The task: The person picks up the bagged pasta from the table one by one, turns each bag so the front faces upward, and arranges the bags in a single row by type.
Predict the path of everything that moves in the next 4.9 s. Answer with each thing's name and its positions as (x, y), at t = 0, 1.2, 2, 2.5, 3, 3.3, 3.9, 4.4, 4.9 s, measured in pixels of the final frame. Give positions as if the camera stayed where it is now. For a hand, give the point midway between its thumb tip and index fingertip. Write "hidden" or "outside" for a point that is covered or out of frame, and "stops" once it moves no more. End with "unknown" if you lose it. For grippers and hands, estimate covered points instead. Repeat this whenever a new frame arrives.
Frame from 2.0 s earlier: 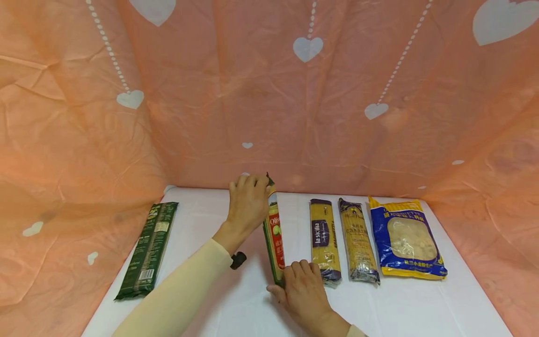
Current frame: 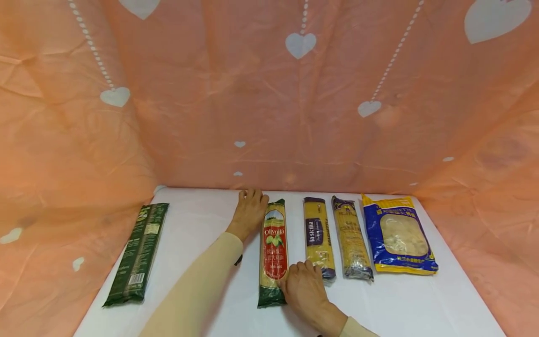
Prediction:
green Olivoila spaghetti bag: (273, 251) (273, 254) (285, 239) stops
green Olivoila spaghetti bag: (138, 252) (138, 252) (138, 252) (138, 252) (138, 252) (141, 251) (193, 245) (233, 260) (233, 269)
left hand: (259, 203) (266, 249) (277, 246) (230, 240) (149, 247) (152, 248) (203, 242) (240, 259) (238, 239)
right hand: (283, 282) (270, 288) (283, 269) (283, 267) (283, 268) (283, 267) (283, 268) (283, 268) (259, 302)

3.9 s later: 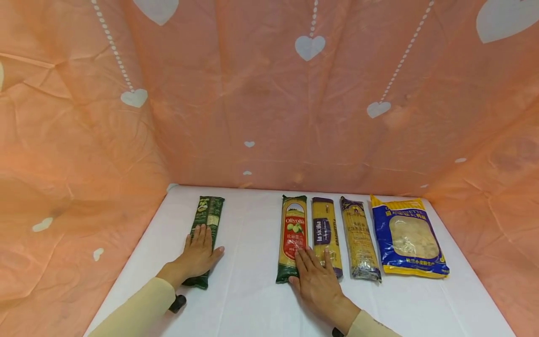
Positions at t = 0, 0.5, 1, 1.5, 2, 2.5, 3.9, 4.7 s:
green Olivoila spaghetti bag: (204, 241) (241, 256) (242, 265) (242, 265) (244, 256) (252, 245) (253, 235) (256, 243)
left hand: (213, 238) (249, 255) (247, 236) (251, 218) (246, 200) (254, 189) (240, 191) (250, 197)
right hand: (290, 265) (290, 265) (266, 297) (252, 308) (254, 302) (256, 286) (259, 273) (263, 271)

